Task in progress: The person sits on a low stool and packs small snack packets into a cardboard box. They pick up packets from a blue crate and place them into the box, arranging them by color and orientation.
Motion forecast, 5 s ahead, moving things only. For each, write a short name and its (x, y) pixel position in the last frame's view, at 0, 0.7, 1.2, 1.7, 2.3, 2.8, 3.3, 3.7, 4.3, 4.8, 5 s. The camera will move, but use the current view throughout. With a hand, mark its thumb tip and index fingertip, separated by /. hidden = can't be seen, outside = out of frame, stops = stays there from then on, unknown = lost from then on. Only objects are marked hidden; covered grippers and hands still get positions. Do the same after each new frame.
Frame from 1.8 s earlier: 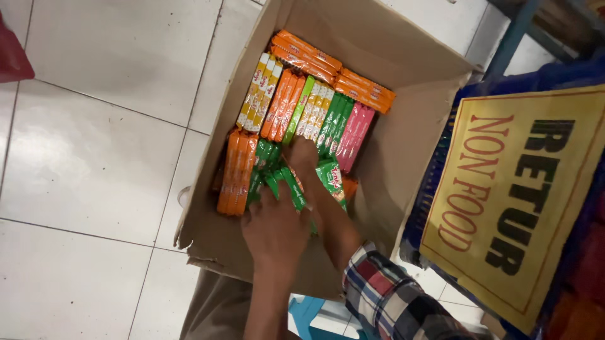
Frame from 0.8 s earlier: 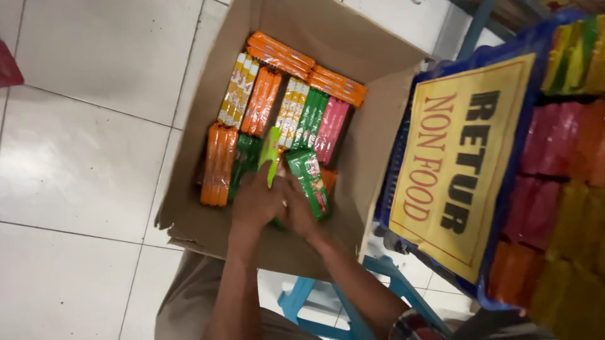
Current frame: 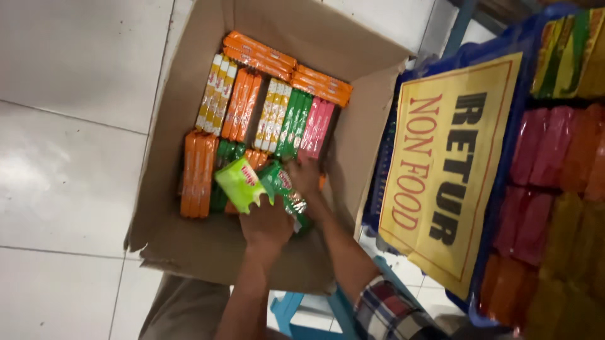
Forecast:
lime green Tango packet: (244, 185) (244, 178) (247, 179) (261, 203) (262, 200) (267, 185) (267, 180) (263, 189) (300, 200) (324, 193) (328, 197)
bundle of dark green packets: (284, 192) (284, 192) (279, 189) (281, 191) (310, 161) (348, 111) (332, 128) (327, 138) stops
bundle of dark green packets: hidden hidden hidden hidden hidden (286, 221) (288, 218) (281, 228) (254, 212) stops
left hand: (293, 218)/(278, 201) (291, 229)/(273, 204) (282, 212)/(266, 189) (270, 211)/(248, 189) (278, 212)/(256, 189) (278, 211)/(257, 187) (278, 212)/(259, 185) (259, 208)/(242, 184) (221, 223)/(205, 209) (237, 219)/(219, 200) (233, 219)/(214, 201)
right hand: (287, 164)/(290, 166) (296, 128)/(315, 128) (279, 173)/(291, 159) (286, 225)/(286, 176) (286, 180)/(312, 144) (328, 130)/(346, 112) (312, 146)/(330, 131) (293, 150)/(313, 134) (286, 203)/(308, 178) (295, 220)/(302, 200) (311, 216)/(317, 204)

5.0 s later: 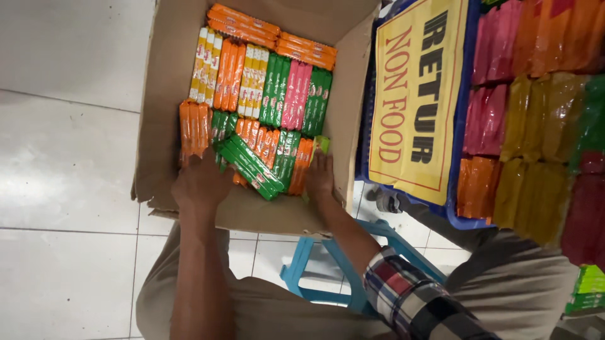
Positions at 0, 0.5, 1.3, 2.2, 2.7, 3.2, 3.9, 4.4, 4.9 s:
lime green Tango packet: (320, 153) (318, 171) stops
bundle of dark green packets: (250, 166) (240, 153) (306, 167) (303, 182) stops
bundle of orange packets: (195, 138) (196, 133) (200, 135) (222, 141) (281, 158) (277, 151) (282, 158) (279, 155) (279, 155)
left hand: (231, 173)/(212, 159) (224, 176)/(206, 160) (234, 172)/(213, 160) (244, 166)/(206, 146) (296, 180)/(266, 155) (286, 175)/(274, 150) (300, 186)/(267, 169) (363, 245)/(350, 217) (344, 270)/(335, 247)
right hand: (308, 176)/(313, 166) (251, 183)/(234, 156) (288, 181)/(293, 159) (328, 227)/(335, 195) (328, 231)/(338, 194) (330, 233)/(338, 196) (337, 236)/(338, 202) (531, 307)/(571, 301) outside

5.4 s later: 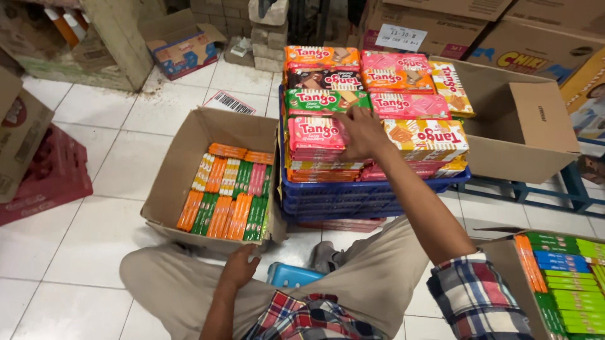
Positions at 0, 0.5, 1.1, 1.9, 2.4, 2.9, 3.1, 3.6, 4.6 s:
stack of pink Tango packets: (324, 135) (297, 176) (224, 216) (237, 221) stops
stack of green Tango packets: (327, 101) (327, 101) (327, 101) (327, 101) (320, 105) (321, 112) (320, 110) (262, 175) (214, 210)
left hand: (262, 259)/(258, 245) (229, 223)/(211, 204) (227, 233)/(226, 197) (266, 233)/(253, 233) (271, 266)/(271, 242) (274, 256)/(272, 236) (268, 245)/(266, 227) (267, 213)/(246, 163) (214, 217)/(210, 201)
right hand: (333, 167)/(331, 119) (316, 196)/(294, 144) (276, 268)/(279, 235) (272, 275)/(271, 259) (326, 137)/(326, 95) (330, 143)/(327, 98) (333, 146)/(320, 98) (277, 192)/(240, 153) (271, 284)/(279, 280)

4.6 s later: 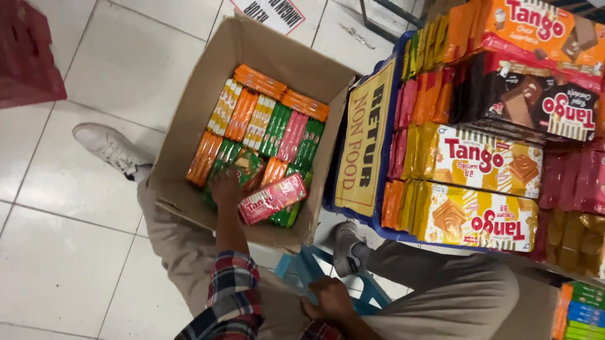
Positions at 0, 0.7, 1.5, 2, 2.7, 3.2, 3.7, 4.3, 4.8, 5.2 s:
stack of green Tango packets: (238, 173) (224, 188) stops
stack of dark brown Tango packets: (534, 102) (534, 102) (499, 106) (424, 223) (248, 167) (259, 167) (255, 172) stops
stack of orange Tango packets: (539, 28) (539, 28) (539, 28) (539, 28) (539, 28) (539, 28) (539, 28) (539, 28) (512, 35) (535, 46)
left hand: (238, 185)/(235, 162) (311, 257)/(303, 237) (317, 286)/(308, 261) (350, 315)/(312, 274) (253, 199)/(235, 154) (250, 184)/(254, 155) (301, 229)/(296, 207) (321, 283)/(318, 261) (301, 255)/(301, 234) (301, 249)/(293, 224)
right hand: (305, 303)/(314, 298) (313, 295)/(310, 292) (496, 152)/(527, 81) (451, 256)/(449, 158) (298, 309)/(316, 309) (308, 306)/(313, 302) (299, 311)/(307, 302) (527, 163)/(542, 111) (502, 94)/outside (506, 124)/outside

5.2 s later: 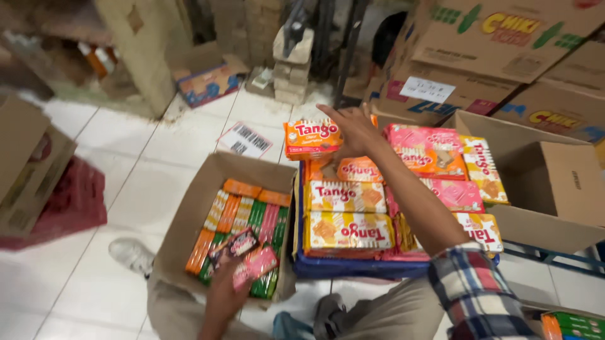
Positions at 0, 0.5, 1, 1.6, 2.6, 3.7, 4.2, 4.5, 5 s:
stack of orange Tango packets: (323, 135) (255, 226) (224, 235) (203, 240) (199, 250) stops
stack of yellow-white Tango packets: (475, 232) (475, 232) (475, 232) (475, 232) (475, 232) (433, 241) (320, 302) (239, 277) (258, 209)
left hand: (254, 281)/(246, 262) (257, 260)/(237, 215) (226, 256)/(203, 237) (203, 247)/(195, 246) (282, 324)/(283, 309) (284, 302)/(287, 285) (311, 338)/(311, 287) (225, 321)/(223, 275) (266, 228)/(249, 214)
right hand: (332, 170)/(320, 111) (274, 243)/(236, 204) outside outside (363, 281)/(364, 274) (446, 272)/(435, 218) (330, 331)/(296, 275) (283, 338)/(279, 309) outside

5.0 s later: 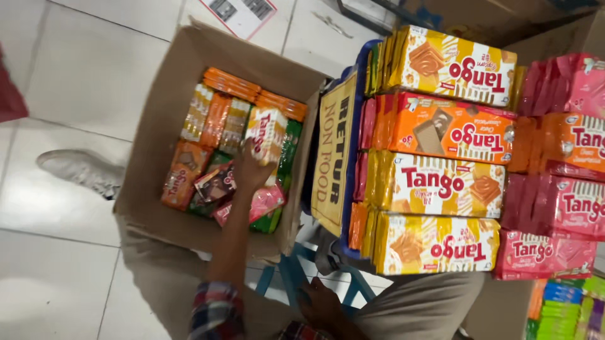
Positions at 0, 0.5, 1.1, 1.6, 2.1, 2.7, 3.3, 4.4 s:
stack of yellow-white Tango packets: (265, 135) (283, 133) (287, 161) stops
stack of pink Tango packets: (567, 206) (567, 206) (567, 206) (567, 206) (582, 205) (583, 266) outside (281, 134)
left hand: (277, 166)/(250, 139) (299, 150)/(281, 132) (305, 222)/(297, 199) (295, 282)/(294, 269) (295, 267)/(289, 252) (281, 269)/(278, 254) outside (299, 157)/(275, 129)
right hand: (299, 301)/(299, 292) (297, 308)/(299, 296) (295, 297)/(303, 293) (539, 253)/(564, 233) (551, 231)/(590, 169) (522, 263)/(552, 194) (491, 317)/(492, 249) (298, 291)/(297, 286)

